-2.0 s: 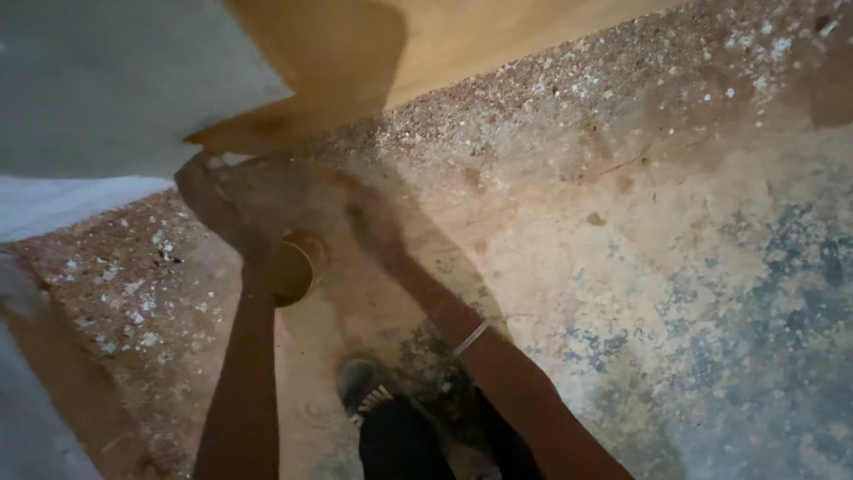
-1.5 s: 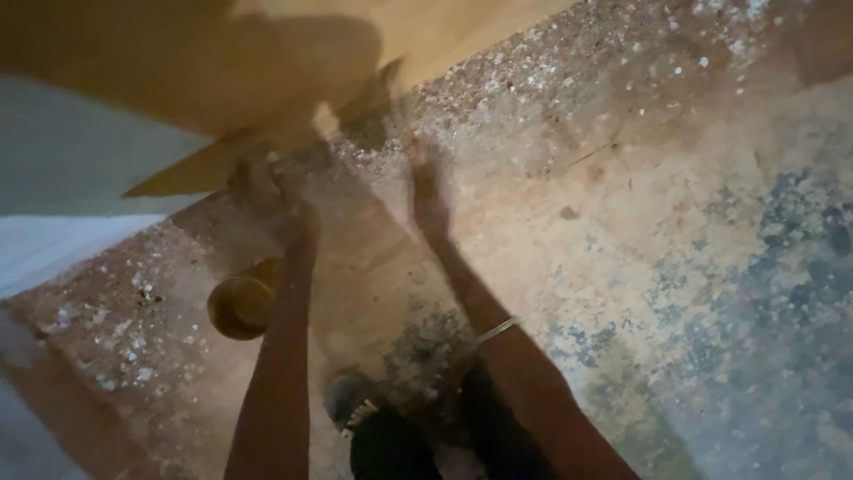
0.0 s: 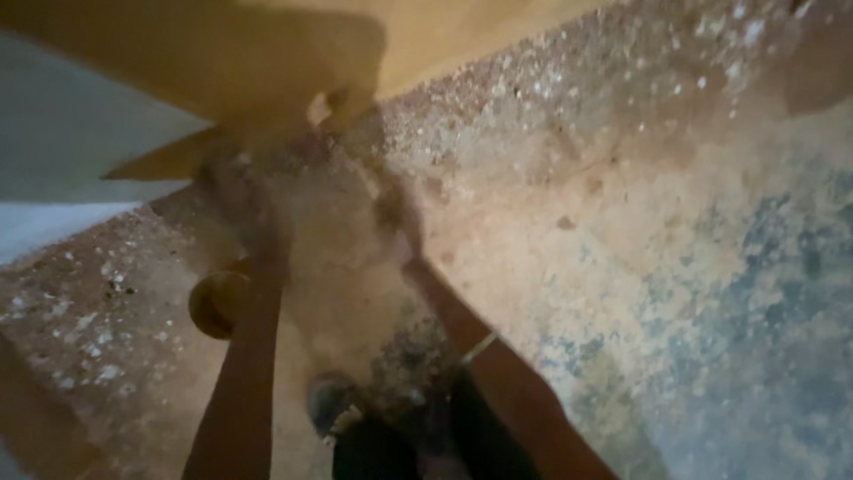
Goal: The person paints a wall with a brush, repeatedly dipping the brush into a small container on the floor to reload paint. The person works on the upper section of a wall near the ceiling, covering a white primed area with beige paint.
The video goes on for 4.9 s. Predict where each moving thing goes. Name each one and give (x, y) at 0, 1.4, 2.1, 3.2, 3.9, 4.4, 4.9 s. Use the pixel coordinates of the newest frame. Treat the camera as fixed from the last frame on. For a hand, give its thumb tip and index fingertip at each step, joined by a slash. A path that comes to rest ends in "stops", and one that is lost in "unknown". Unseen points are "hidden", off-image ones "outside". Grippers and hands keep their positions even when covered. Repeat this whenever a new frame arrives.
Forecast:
flat paintbrush: (363, 163) (387, 105) (302, 160) (322, 123) (365, 123) (351, 114) (334, 160)
left hand: (251, 156)/(246, 138) (205, 222)/(207, 205) (108, 176)/(114, 153) (95, 179)/(116, 155) (98, 171)/(116, 153) (137, 186)/(139, 162) (220, 160)/(220, 141)
right hand: (400, 179)/(402, 153) (393, 155)/(403, 133) (308, 203)/(311, 171) (329, 176)/(341, 155) (348, 178)/(361, 158) (362, 167)/(373, 149) (354, 192)/(353, 158)

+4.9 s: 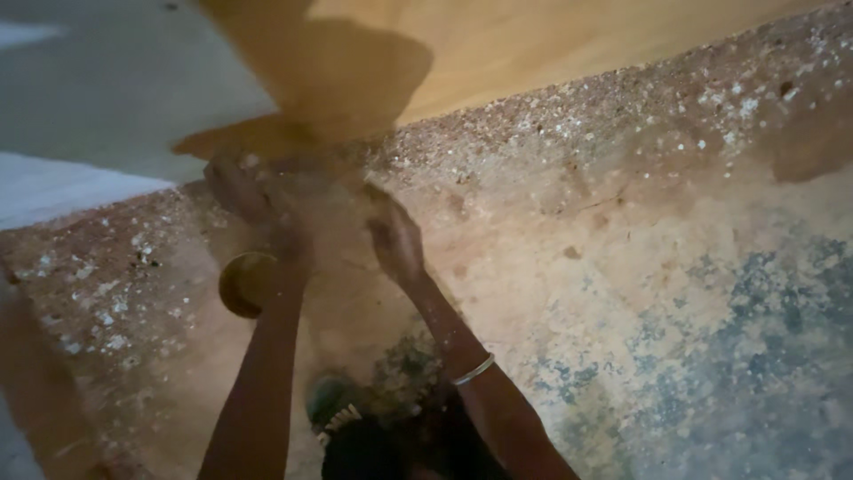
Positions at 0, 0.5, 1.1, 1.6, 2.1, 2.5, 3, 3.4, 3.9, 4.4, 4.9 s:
flat paintbrush: (363, 187) (385, 178) (397, 168) (411, 159) (371, 188) (438, 169) (502, 152) (403, 177) (377, 191) (461, 144) (505, 144)
left hand: (270, 176)/(269, 159) (291, 177)/(285, 161) (185, 208)/(197, 195) (203, 203)/(207, 187) (249, 192)/(250, 174) (281, 177)/(278, 160) (274, 175)/(270, 157) (283, 173)/(279, 151) (277, 166)/(275, 141) (283, 169)/(280, 143) (283, 160)/(286, 137)
right hand: (377, 217)/(380, 186) (394, 218)/(398, 193) (398, 210)/(412, 189) (401, 203)/(411, 188) (383, 219)/(382, 198) (436, 201)/(444, 189) (475, 189)/(489, 178) (419, 209)/(421, 197) (391, 221)/(389, 198) (443, 191)/(449, 177) (487, 181)/(500, 162)

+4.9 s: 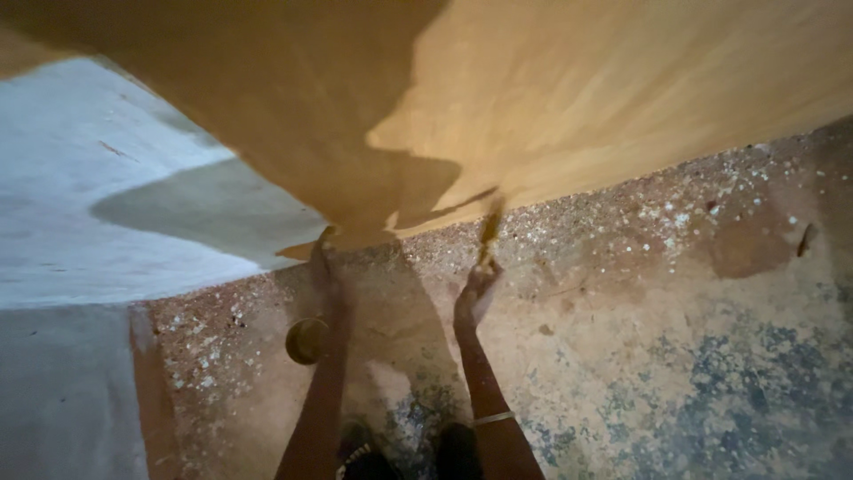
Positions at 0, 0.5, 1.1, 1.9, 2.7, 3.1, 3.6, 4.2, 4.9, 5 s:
flat paintbrush: (488, 235) (405, 256) (361, 263) (409, 236) (508, 210) (387, 293) (315, 372) (324, 360) (320, 365) (319, 355)
left hand: (327, 248)/(329, 232) (312, 241)/(317, 225) (300, 240)/(305, 223) (296, 231)/(300, 212) (284, 222)/(286, 203) (224, 315)/(237, 295) (248, 368)/(248, 362) (301, 384)/(301, 386) (302, 389)/(282, 372) (299, 388)/(280, 371)
right hand: (475, 262)/(486, 248) (425, 274)/(428, 255) (381, 297)/(381, 277) (429, 275)/(436, 253) (495, 251)/(502, 238) (421, 314)/(414, 317) (342, 384)/(332, 373) (333, 355)/(336, 354) (328, 363)/(326, 354) (332, 362)/(329, 352)

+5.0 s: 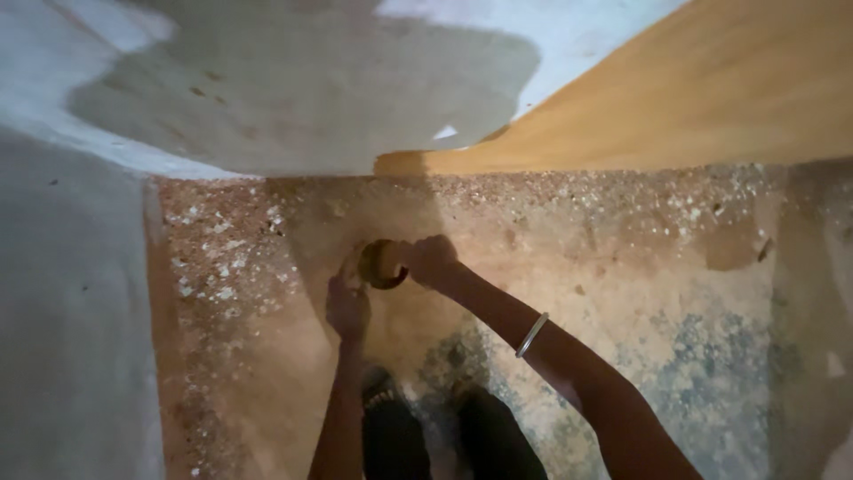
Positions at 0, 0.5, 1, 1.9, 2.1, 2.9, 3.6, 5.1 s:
flat paintbrush: (397, 257) (419, 266) (438, 269) (426, 279) (410, 267) (428, 266) (434, 277) (634, 82)
left hand: (364, 288)/(348, 266) (369, 291)/(341, 263) (371, 292)/(334, 263) (369, 292)/(331, 263) (371, 287)/(333, 260) (366, 289)/(332, 265) (370, 285)/(348, 271) outside
right hand: (413, 268)/(408, 257) (449, 277)/(441, 265) (468, 281)/(465, 268) (475, 301)/(447, 278) (457, 290)/(435, 271) (461, 293)/(449, 270) (468, 303)/(455, 280) (644, 157)/(589, 144)

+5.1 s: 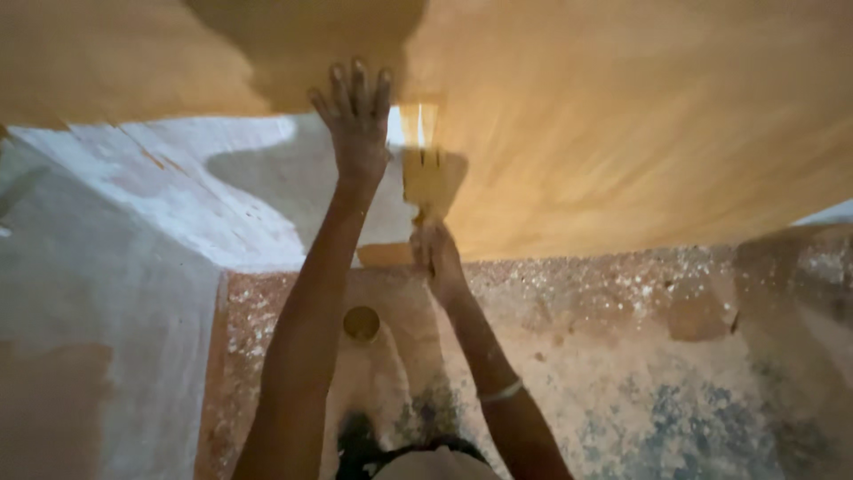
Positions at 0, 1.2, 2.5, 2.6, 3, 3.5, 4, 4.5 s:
flat paintbrush: (424, 187) (425, 191) (432, 154) (421, 199) (446, 108) (424, 210) (436, 123) (443, 105)
left hand: (395, 141)/(385, 66) (393, 148)/(387, 67) (382, 126)/(385, 62) (383, 134)/(383, 64) (379, 114)/(383, 68) (357, 109)/(376, 70) (382, 142)/(384, 77) (391, 153)/(382, 75)
right hand: (439, 222)/(417, 220) (429, 204)/(419, 212) (443, 189)/(425, 188) (429, 226)/(417, 231) (458, 178)/(439, 182) (435, 229)/(420, 237) (449, 171)/(423, 181) (451, 166)/(433, 150)

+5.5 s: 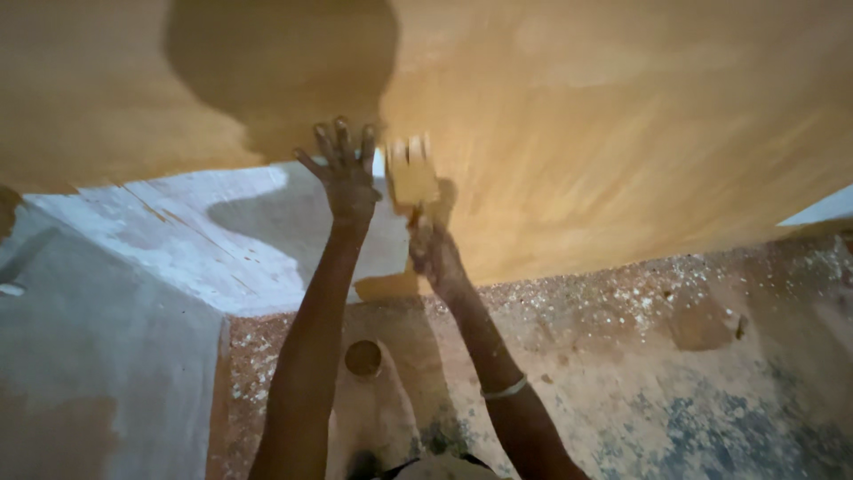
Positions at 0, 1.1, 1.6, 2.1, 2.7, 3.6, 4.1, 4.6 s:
flat paintbrush: (414, 187) (411, 217) (403, 220) (438, 115) (436, 140) (421, 178) (411, 175) (404, 257)
left hand: (381, 194)/(369, 129) (383, 197)/(363, 130) (378, 192)/(361, 127) (370, 176)/(364, 129) (381, 196)/(370, 137) (371, 186)/(376, 140) (364, 173)/(359, 131) (379, 212)/(362, 149)
right hand: (422, 223)/(408, 227) (420, 238)/(408, 242) (417, 241)/(399, 240) (458, 191)/(432, 188) (446, 202)/(426, 201) (436, 219)/(421, 223) (428, 222)/(414, 223) (416, 276)/(404, 285)

